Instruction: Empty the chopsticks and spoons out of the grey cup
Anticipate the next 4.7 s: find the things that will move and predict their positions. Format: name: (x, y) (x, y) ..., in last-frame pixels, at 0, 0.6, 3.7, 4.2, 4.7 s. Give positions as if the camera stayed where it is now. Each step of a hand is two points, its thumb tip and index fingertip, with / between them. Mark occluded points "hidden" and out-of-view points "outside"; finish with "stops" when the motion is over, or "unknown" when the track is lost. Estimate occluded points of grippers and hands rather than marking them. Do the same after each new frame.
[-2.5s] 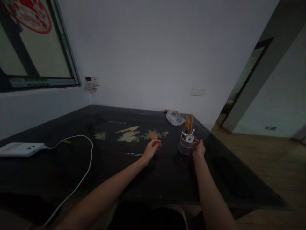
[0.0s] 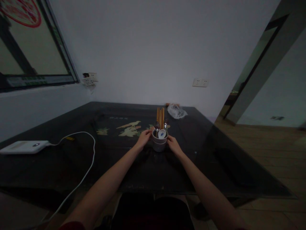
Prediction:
bunch of wooden chopsticks with a metal spoon: (158, 119) (158, 120) (127, 137) (128, 141) (129, 142)
left hand: (152, 134)/(154, 133) (152, 127)/(154, 127) (132, 132)/(130, 134) (132, 137)/(129, 136) (131, 137)/(129, 133)
right hand: (165, 139)/(161, 139) (170, 146)/(163, 137) (159, 150)/(160, 138) unknown

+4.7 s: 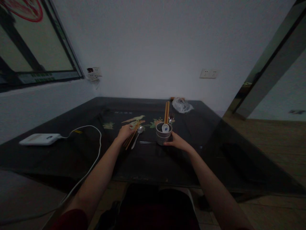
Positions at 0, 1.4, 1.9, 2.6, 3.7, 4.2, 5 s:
metal spoon: (171, 121) (171, 121) (170, 121) (178, 102) hidden hidden (129, 128)
left hand: (136, 131)/(134, 127) (160, 142)/(159, 130) (161, 142)/(160, 130) (162, 143)/(161, 132) (161, 146)/(160, 131) (161, 146)/(159, 133) (157, 143)/(159, 131)
right hand: (163, 144)/(164, 132) (174, 124)/(175, 125) (168, 122)/(169, 124) (177, 99)/(177, 100) unknown

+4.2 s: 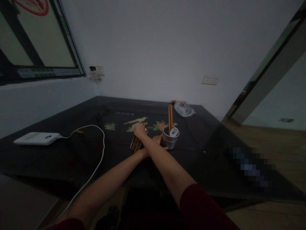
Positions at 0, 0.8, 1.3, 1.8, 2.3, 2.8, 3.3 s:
white ceramic spoon: (174, 133) (174, 133) (174, 132) (173, 132) (174, 131) (182, 121) (193, 122)
left hand: (166, 149)/(163, 136) (163, 146)/(165, 134) (165, 146)/(165, 134) (166, 146)/(165, 135) (167, 147)/(165, 135) (162, 126)/(161, 120) (176, 123)/(174, 126)
right hand: (135, 130)/(134, 129) (175, 124)/(174, 122) (173, 134)/(174, 131) (174, 136)/(173, 130) (175, 131)/(175, 126) (184, 120)/(183, 120) (192, 120)/(190, 122)

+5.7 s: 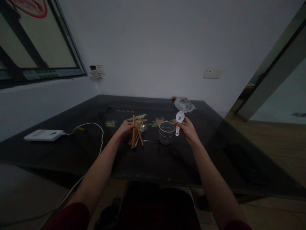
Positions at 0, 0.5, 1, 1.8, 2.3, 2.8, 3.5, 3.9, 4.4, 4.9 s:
white ceramic spoon: (179, 121) (180, 120) (163, 118) (138, 126) (138, 127) (136, 127) (131, 134) (133, 132) (135, 130) (135, 130)
bunch of wooden chopsticks: (135, 130) (134, 132) (126, 136) stops
right hand: (175, 122)/(178, 118) (177, 121)/(180, 116) (160, 123)/(163, 108) (139, 129)/(141, 123) (138, 129)/(139, 123) (136, 129)/(137, 123) (134, 128)/(133, 123) (134, 128)/(131, 124) (170, 127)/(165, 125) (177, 136)/(172, 132)

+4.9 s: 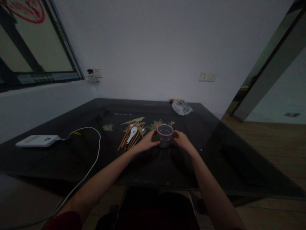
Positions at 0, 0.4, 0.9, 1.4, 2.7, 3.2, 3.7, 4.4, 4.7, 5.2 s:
grey cup: (164, 136) (163, 136) (162, 134) (124, 117) (115, 126) stops
left hand: (160, 142)/(161, 130) (163, 143)/(161, 132) (163, 142)/(160, 130) (128, 122)/(121, 116) (118, 130)/(109, 121) (121, 130)/(113, 121) unknown
right hand: (175, 138)/(170, 134) (171, 141)/(167, 136) (170, 139)/(167, 135) (169, 136)/(166, 134) (167, 138)/(165, 138) (167, 138)/(164, 138) (167, 139)/(164, 138) (148, 140)/(150, 140) (142, 138)/(143, 138) (143, 141)/(145, 141)

